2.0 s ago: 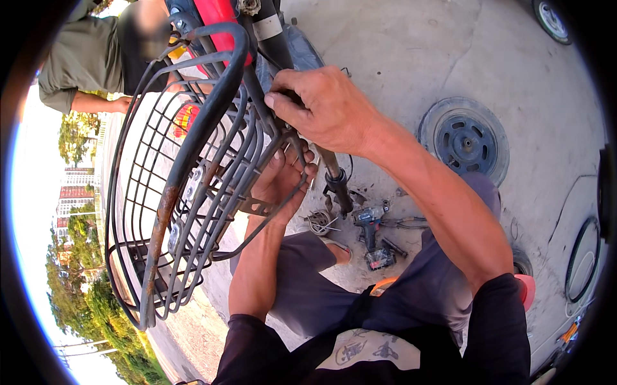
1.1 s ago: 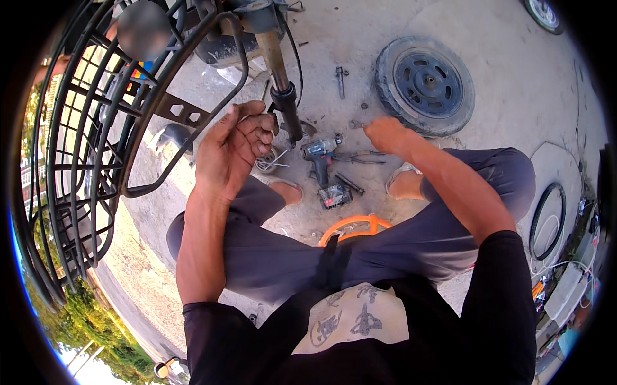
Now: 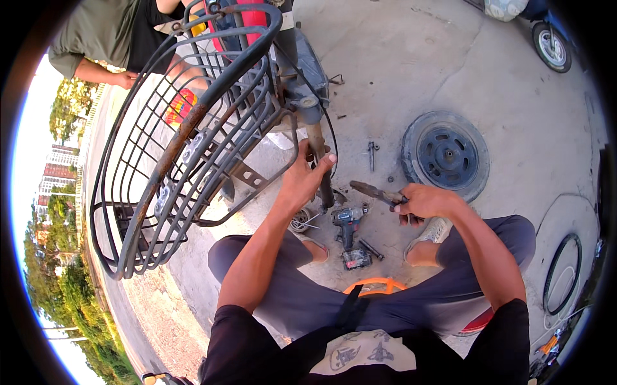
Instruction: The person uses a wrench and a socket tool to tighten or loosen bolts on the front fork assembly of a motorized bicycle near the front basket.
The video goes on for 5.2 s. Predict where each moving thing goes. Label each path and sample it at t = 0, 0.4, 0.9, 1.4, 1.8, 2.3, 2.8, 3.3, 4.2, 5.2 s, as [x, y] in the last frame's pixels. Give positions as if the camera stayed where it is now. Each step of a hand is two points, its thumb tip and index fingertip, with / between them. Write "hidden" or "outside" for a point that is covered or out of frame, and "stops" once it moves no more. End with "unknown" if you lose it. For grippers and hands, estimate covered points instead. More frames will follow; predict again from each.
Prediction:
metal pliers: [382, 195] [348, 149] [313, 155] [300, 167] [298, 167] [292, 157] [292, 152] [285, 154] [288, 152] [282, 153]
black wire basket and front fork assembly: [178, 149] [178, 149] [179, 156] [176, 141] [176, 144] [176, 146] [152, 131] [152, 125] [149, 125] [151, 114]
left hand: [332, 156]/[318, 148] [336, 140]/[332, 150] [336, 145]/[329, 160] [332, 142]/[327, 162] [330, 142]/[325, 159] [264, 220]/[261, 205] [288, 88]/[285, 84] [281, 74]/[278, 76] [283, 78]/[283, 77] [277, 83]/[269, 75]
right hand: [398, 208]/[402, 215] [361, 178]/[370, 187] [307, 190]/[309, 155] [294, 199]/[296, 186] [295, 197]/[297, 191] [285, 188]/[283, 181] [281, 181]/[284, 181] [277, 185]/[280, 180] [282, 182]/[285, 182] [277, 183]/[282, 180]

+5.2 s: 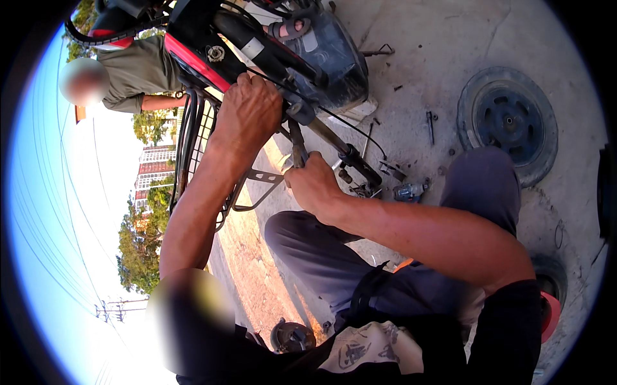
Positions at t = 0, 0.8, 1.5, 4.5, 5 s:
metal pliers: [299, 149] [298, 150] [297, 152] hidden [379, 175]
black wire basket and front fork assembly: [196, 144] [194, 157] [193, 152] [223, 150] [203, 182]
left hand: [267, 101]/[260, 98] [263, 105]/[255, 105] [264, 114]/[258, 115] [165, 218]/[174, 209] [168, 235]/[182, 230]
right hand: [291, 177]/[303, 171] [294, 174]/[306, 173] [286, 180]/[298, 172] [403, 194]/[407, 185] [381, 193]/[402, 197]

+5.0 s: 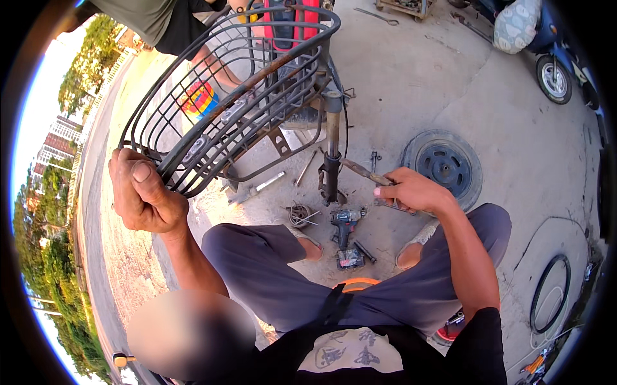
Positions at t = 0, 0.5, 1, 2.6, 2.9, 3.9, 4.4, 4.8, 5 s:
metal pliers: [374, 177] [342, 150] [335, 143] [326, 137] [328, 134] [329, 133] [325, 133] [322, 134] [315, 138]
black wire basket and front fork assembly: [231, 106] [225, 127] [232, 120] [228, 104] [227, 103] [298, 60] [237, 79] [247, 77] [242, 82]
left hand: [139, 156]/[153, 166] [135, 152]/[145, 151] [139, 135]/[146, 154] [118, 138]/[134, 174] [122, 138]/[139, 168] [331, 101]/[333, 84] [310, 79]/[304, 79] [318, 98]/[309, 84] [314, 107]/[307, 86]
right hand: [377, 192]/[389, 199] [337, 144]/[344, 158] [330, 132]/[331, 147] [310, 159]/[325, 167] [314, 155]/[327, 162] [313, 156]/[321, 158] [307, 155]/[313, 157] [308, 156]/[311, 160] [308, 162]/[305, 168]

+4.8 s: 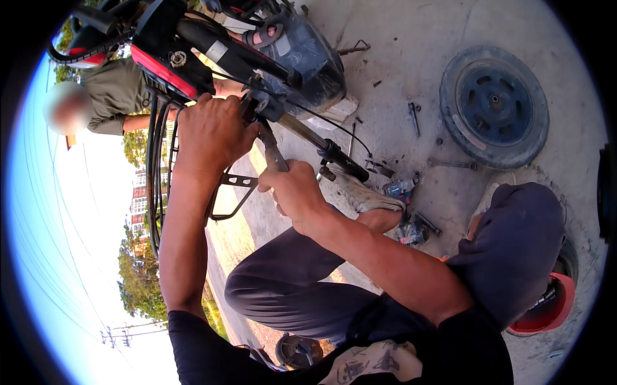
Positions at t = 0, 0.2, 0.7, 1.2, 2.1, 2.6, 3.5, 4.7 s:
metal pliers: [273, 152] [280, 151] [293, 150] [281, 153] [281, 149] [281, 150] hidden [276, 140]
black wire basket and front fork assembly: [169, 168] [170, 173] [176, 180] [171, 171] [166, 162] [192, 177] [168, 162] [187, 166]
left hand: [248, 123]/[230, 119] [252, 132]/[231, 121] [254, 127]/[240, 125] [251, 118]/[238, 119] [229, 110]/[221, 108] [222, 98]/[217, 98] [213, 95]/[216, 90] [158, 202]/[153, 199]
right hand: [264, 184]/[273, 182] [278, 181]/[285, 183] [293, 181]/[304, 183] [283, 184]/[292, 186] [294, 180]/[302, 183] [296, 182]/[302, 182] [286, 144]/[288, 131] [299, 143]/[299, 132]

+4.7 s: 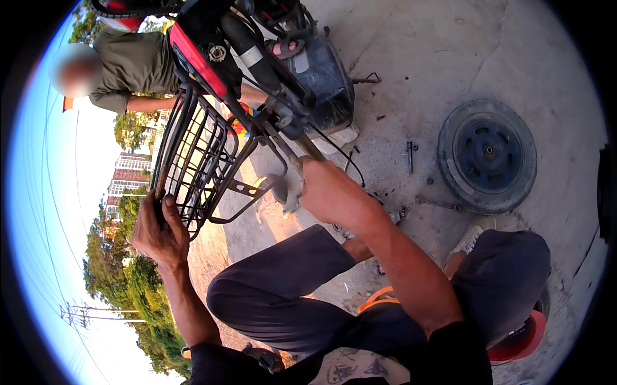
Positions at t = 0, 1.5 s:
right hand: [313, 165]/[313, 154] [313, 180]/[305, 154]

